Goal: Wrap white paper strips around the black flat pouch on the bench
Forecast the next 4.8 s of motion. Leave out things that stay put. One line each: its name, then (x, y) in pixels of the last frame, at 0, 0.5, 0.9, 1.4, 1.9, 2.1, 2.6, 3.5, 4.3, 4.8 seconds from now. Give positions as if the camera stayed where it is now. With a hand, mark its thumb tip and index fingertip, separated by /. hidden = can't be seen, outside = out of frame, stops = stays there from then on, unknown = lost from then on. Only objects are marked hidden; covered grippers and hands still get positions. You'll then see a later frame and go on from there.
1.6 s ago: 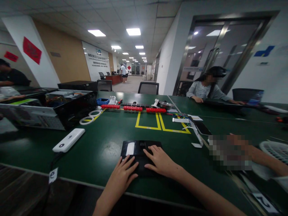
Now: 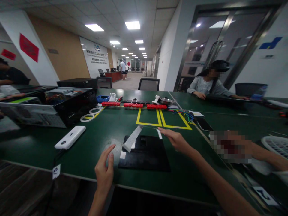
black flat pouch: (144, 152) (144, 152) (144, 152) (144, 152) (144, 152) (144, 152) (144, 152) (144, 152) (166, 133) (176, 130)
white strip with two ribbon tails: (153, 127) (140, 151) (140, 151) (140, 152) (140, 153) (140, 154) (139, 154) (139, 153) (163, 133) (173, 131)
left hand: (113, 154)/(116, 146) (136, 166)/(138, 153) (138, 167)/(138, 153) (139, 169)/(140, 154) (139, 171)/(141, 156) (139, 170)/(141, 156) (139, 171)/(141, 157) (118, 155)/(120, 150) stops
right hand: (169, 136)/(158, 130) (157, 155)/(143, 154) (152, 158)/(142, 157) (153, 160)/(142, 159) (151, 163)/(141, 154) (146, 161)/(138, 151) (142, 172)/(135, 152) (151, 168)/(144, 145) (170, 146)/(169, 128) (180, 140)/(179, 127)

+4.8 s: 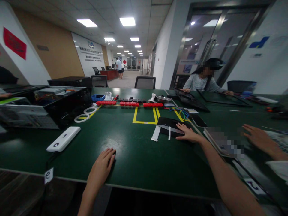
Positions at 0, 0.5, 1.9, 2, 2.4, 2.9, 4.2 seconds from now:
black flat pouch: (172, 128) hidden (141, 149) (142, 149) (142, 149) (142, 149) (155, 138)
white strip with two ribbon tails: (170, 128) hidden (138, 150) (139, 150) (141, 150) (141, 151) (153, 140)
left hand: (115, 156)/(116, 150) (114, 157)/(116, 151) (116, 156)/(117, 150) (116, 155)/(117, 150) (116, 156)/(118, 150) (122, 159)/(124, 151) (119, 155)/(120, 148)

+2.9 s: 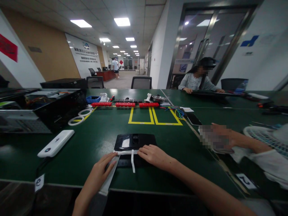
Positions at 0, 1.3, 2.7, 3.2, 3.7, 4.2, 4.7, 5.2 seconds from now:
black flat pouch: (135, 150) (149, 139) (170, 129) (169, 128) (157, 132) (138, 149) stops
white strip with two ribbon tails: (132, 152) (146, 140) (186, 119) (188, 122) (188, 122) (188, 122) (188, 122) (187, 120)
left hand: (115, 161)/(118, 153) (112, 158)/(113, 150) (113, 159)/(114, 152) (113, 159)/(115, 153) (113, 160)/(115, 153) (119, 166)/(121, 153) stops
right hand: (143, 155)/(137, 153) (153, 153)/(147, 138) (186, 127)/(186, 122) (165, 130)/(167, 125) (154, 137)/(154, 129) (135, 163)/(133, 145) (159, 128)/(159, 119) (185, 128)/(183, 122)

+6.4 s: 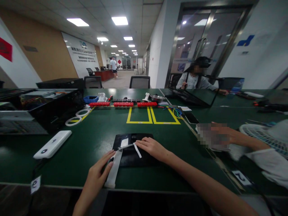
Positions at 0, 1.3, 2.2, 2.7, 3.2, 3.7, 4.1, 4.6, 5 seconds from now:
black flat pouch: (135, 150) (135, 150) (135, 150) (135, 150) (135, 150) (134, 149) (133, 149) (155, 131) (166, 128)
white strip with two ribbon tails: (134, 145) (128, 151) (128, 152) (129, 152) (129, 152) (128, 151) (129, 151) (152, 131) (161, 127)
left hand: (112, 161)/(114, 152) (130, 167)/(129, 154) unknown
right hand: (143, 147)/(135, 143) (138, 158)/(129, 154) (138, 161)/(130, 152) (138, 159)/(130, 153) (132, 168)/(125, 153) (140, 164)/(131, 148) (140, 168)/(133, 147) (160, 143)/(155, 129) (170, 134)/(166, 126)

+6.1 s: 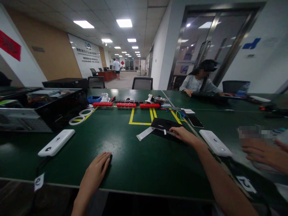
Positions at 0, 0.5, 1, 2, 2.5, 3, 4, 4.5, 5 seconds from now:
black flat pouch: (168, 130) (168, 130) (165, 129) (136, 148) stops
white strip with two ribbon tails: (164, 130) (186, 119) (186, 124) (186, 124) (185, 123) (177, 117) (129, 151) stops
left hand: (109, 160)/(112, 154) (109, 160)/(112, 154) (108, 160)/(111, 154) (120, 164)/(124, 154) (119, 163)/(125, 156) (118, 162)/(123, 154) (131, 170)/(131, 153) (134, 170)/(133, 153) (135, 172)/(134, 154)
right hand: (175, 134)/(169, 132) (194, 125)/(191, 125) (165, 133)/(167, 124) (132, 161)/(133, 142) (184, 127)/(185, 120) (182, 121)/(178, 118) (137, 157)/(131, 152) (138, 157)/(131, 153) (141, 172)/(132, 153)

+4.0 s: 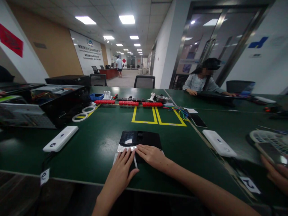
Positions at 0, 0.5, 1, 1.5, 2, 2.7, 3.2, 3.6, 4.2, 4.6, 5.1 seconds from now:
black flat pouch: (141, 146) (141, 146) (141, 146) (141, 146) (141, 147) (154, 137) (175, 130) (176, 130) (176, 130) (175, 129) (165, 131)
white strip with two ribbon tails: (134, 149) (134, 149) (135, 148) (136, 149) (137, 149) (153, 139) (172, 130) (172, 130) (188, 120) (189, 122) (189, 122)
left hand: (136, 167)/(136, 151) (138, 168)/(137, 151) (140, 169)/(138, 152) (139, 168)/(138, 151) (112, 151)/(115, 145) (114, 154)/(115, 147) stops
right hand: (141, 155)/(135, 150) (142, 155)/(135, 151) (146, 170)/(137, 151) (148, 171)/(138, 151) (145, 164)/(139, 144) (164, 150)/(156, 131) (184, 137)/(177, 125) (187, 132)/(183, 131) (198, 125)/(197, 124) (179, 131)/(179, 125) (168, 138)/(169, 127)

